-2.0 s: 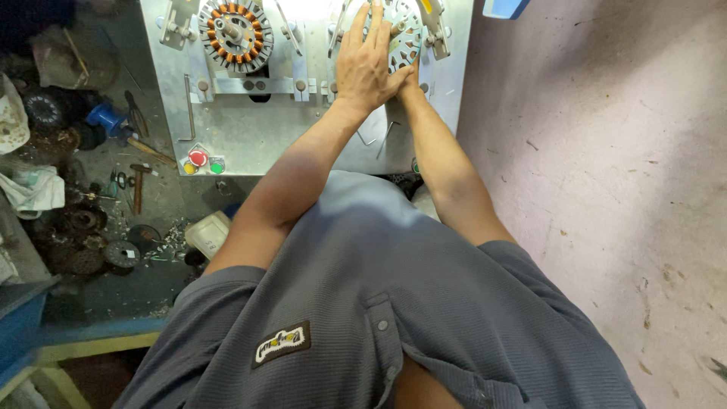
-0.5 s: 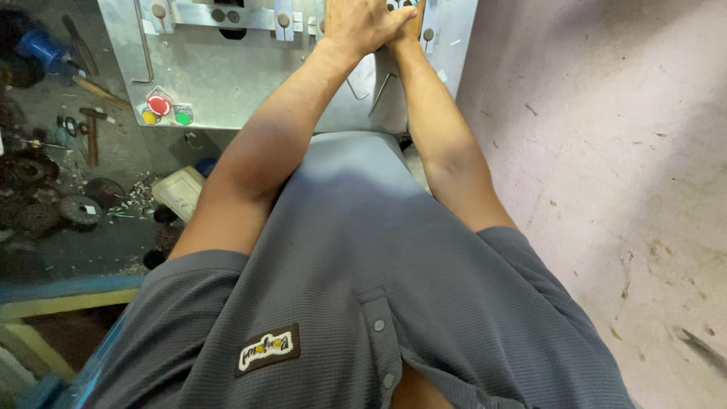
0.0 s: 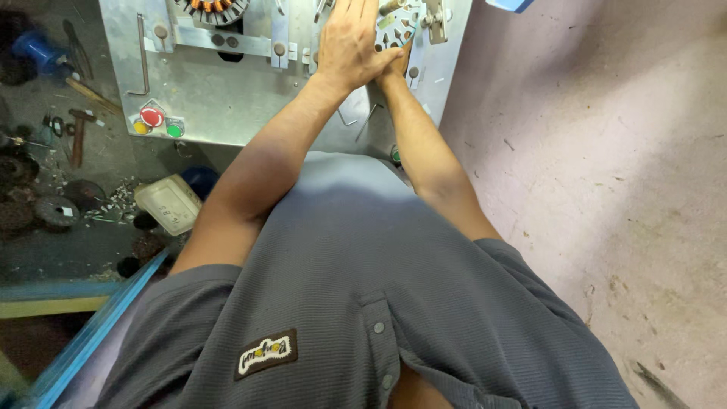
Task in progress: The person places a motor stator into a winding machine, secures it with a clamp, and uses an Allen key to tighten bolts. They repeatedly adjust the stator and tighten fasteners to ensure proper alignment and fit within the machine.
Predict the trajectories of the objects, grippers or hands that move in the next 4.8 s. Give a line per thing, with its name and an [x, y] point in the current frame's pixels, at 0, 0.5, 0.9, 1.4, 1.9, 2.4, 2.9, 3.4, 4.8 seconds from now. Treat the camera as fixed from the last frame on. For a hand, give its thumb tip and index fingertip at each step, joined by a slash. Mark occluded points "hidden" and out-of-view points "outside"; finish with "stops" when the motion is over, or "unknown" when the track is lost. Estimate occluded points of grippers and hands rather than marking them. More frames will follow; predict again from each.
bare grey stator with shaft: [386, 17] [387, 16] [392, 12] outside [395, 17] [399, 42] [399, 42] [399, 42] outside
left hand: [399, 51]/[379, 5] [399, 53]/[381, 5] [392, 33]/outside [381, 5]/outside outside [351, 87]/[352, 100] [357, 103]/[354, 107] [364, 112]/[355, 105] [410, 25]/outside
right hand: [358, 34]/[371, 11] [363, 32]/[373, 12] [409, 41]/[406, 26] [398, 25]/outside [398, 52]/[415, 20] [415, 152]/[422, 143] [409, 149]/[434, 132] [419, 140]/[428, 141] [372, 18]/outside

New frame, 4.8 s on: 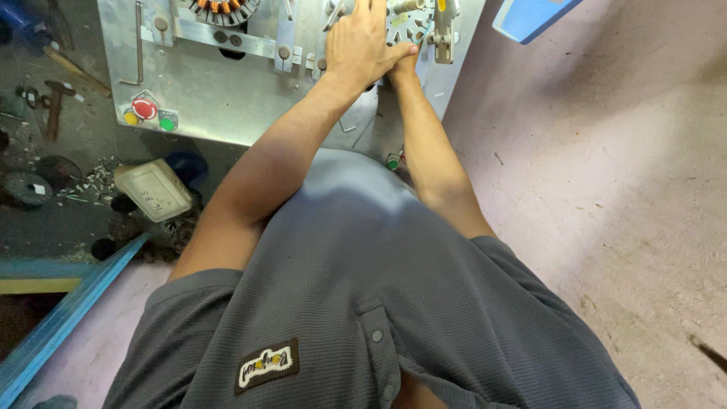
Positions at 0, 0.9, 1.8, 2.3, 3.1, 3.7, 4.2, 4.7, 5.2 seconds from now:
bare grey stator with shaft: [400, 16] [401, 21] [399, 4] outside [402, 7] [406, 10] [405, 14] [421, 6] [418, 17]
left hand: [413, 48]/[379, 7] [410, 58]/outside [416, 44]/outside [415, 41]/outside [416, 42]/outside [418, 45]/[392, 10] [419, 49]/outside [424, 54]/outside [425, 61]/outside
right hand: [373, 32]/[383, 11] [396, 44]/[439, 3] [382, 24]/[393, 6] [381, 26]/[390, 3] [385, 28]/[392, 11] [384, 19]/[384, 3] [382, 21]/[382, 3] stops

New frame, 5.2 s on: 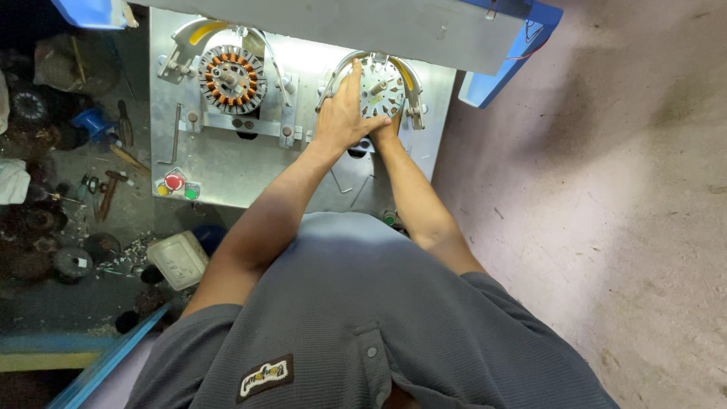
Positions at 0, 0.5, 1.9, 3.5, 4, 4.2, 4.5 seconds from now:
left hand: [388, 123]/[353, 58] [393, 124]/[361, 64] [393, 118]/[365, 96] unknown
right hand: [359, 98]/[361, 85] [366, 106]/[369, 94] [368, 112]/[373, 99] [371, 115]/[379, 105] [371, 117]/[379, 107] [370, 118]/[379, 108] [363, 116]/[374, 103]

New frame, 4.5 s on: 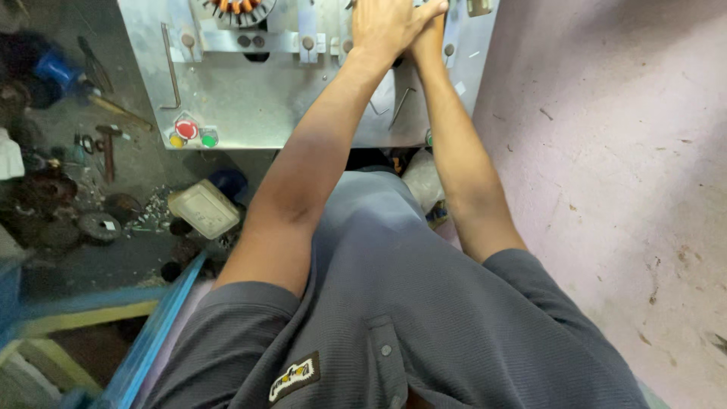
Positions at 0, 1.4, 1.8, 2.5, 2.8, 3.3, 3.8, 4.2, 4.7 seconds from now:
small Allen key: [376, 109] [376, 109] [376, 109] [376, 109] [376, 109] [376, 109] [376, 109] [376, 109] [366, 131]
small Allen key: [402, 106] [402, 106] [402, 106] [402, 106] [402, 106] [389, 132] [385, 137] [448, 118] [448, 118]
left hand: [444, 6]/[408, 0] [408, 38]/outside [418, 19]/outside [421, 14]/outside [407, 43]/outside [368, 115]/[357, 97] [359, 125]/[352, 110] [332, 97]/[328, 81] [358, 117]/[364, 104]
right hand: [393, 18]/outside [429, 139]/[439, 139] [469, 30]/[475, 35] outside outside [400, 134]/[395, 132] [401, 131]/[398, 125] [375, 134]/[374, 123] [382, 123]/[385, 116]

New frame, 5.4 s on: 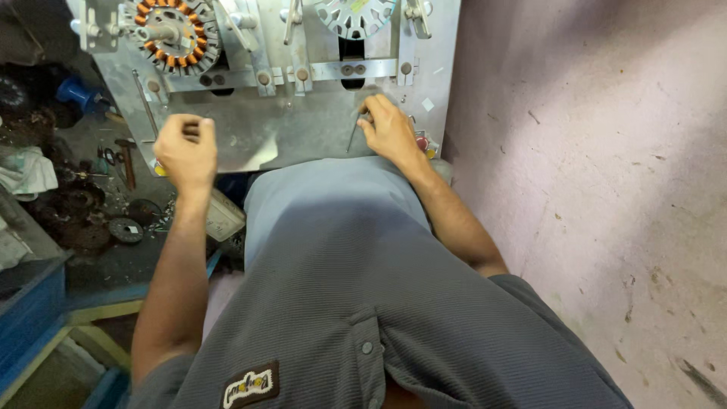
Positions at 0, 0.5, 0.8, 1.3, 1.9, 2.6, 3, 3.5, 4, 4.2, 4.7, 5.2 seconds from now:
long Allen key: [145, 105] [145, 105] [236, 159] [372, 124] [350, 91] [355, 96] [354, 102] [352, 79] [346, 80] [349, 87] [341, 74] [350, 67]
small Allen key: [353, 133] [374, 123] [374, 123] hidden hidden hidden hidden hidden hidden hidden hidden hidden
left hand: [207, 119]/[200, 121] [194, 118]/[172, 113] [236, 159]/[220, 148] [331, 46]/[332, 38] outside outside outside outside outside outside outside outside
right hand: [358, 124]/[363, 113] [330, 153]/[333, 142] [297, 201]/[283, 180] [377, 95]/[356, 80] [353, 70]/[336, 49] [358, 69]/[341, 46] [359, 67]/[341, 47] [351, 40]/[343, 55] [345, 41]/[345, 67] [348, 45]/[345, 68] [346, 46]/[341, 54] [346, 68]/[342, 63]

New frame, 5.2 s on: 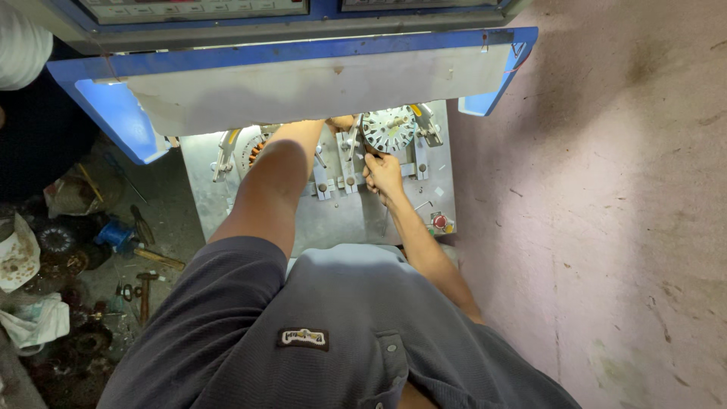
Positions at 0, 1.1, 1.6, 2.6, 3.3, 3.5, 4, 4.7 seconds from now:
long Allen key: [373, 151] [368, 136] [381, 155] [371, 158] [374, 162] [377, 152] [371, 136] [371, 129]
left hand: [329, 65]/[325, 64] [338, 61]/[332, 60] [374, 92]/[371, 90] [352, 96]/[353, 110] [327, 53]/[323, 59] [328, 54]/[324, 59] stops
right hand: [367, 156]/[363, 155] [366, 140]/[371, 126] [379, 137]/[374, 144] [369, 138]/[370, 146] [370, 139]/[370, 142] [370, 137]/[370, 137] [377, 150]/[378, 147] [374, 143]/[375, 143]

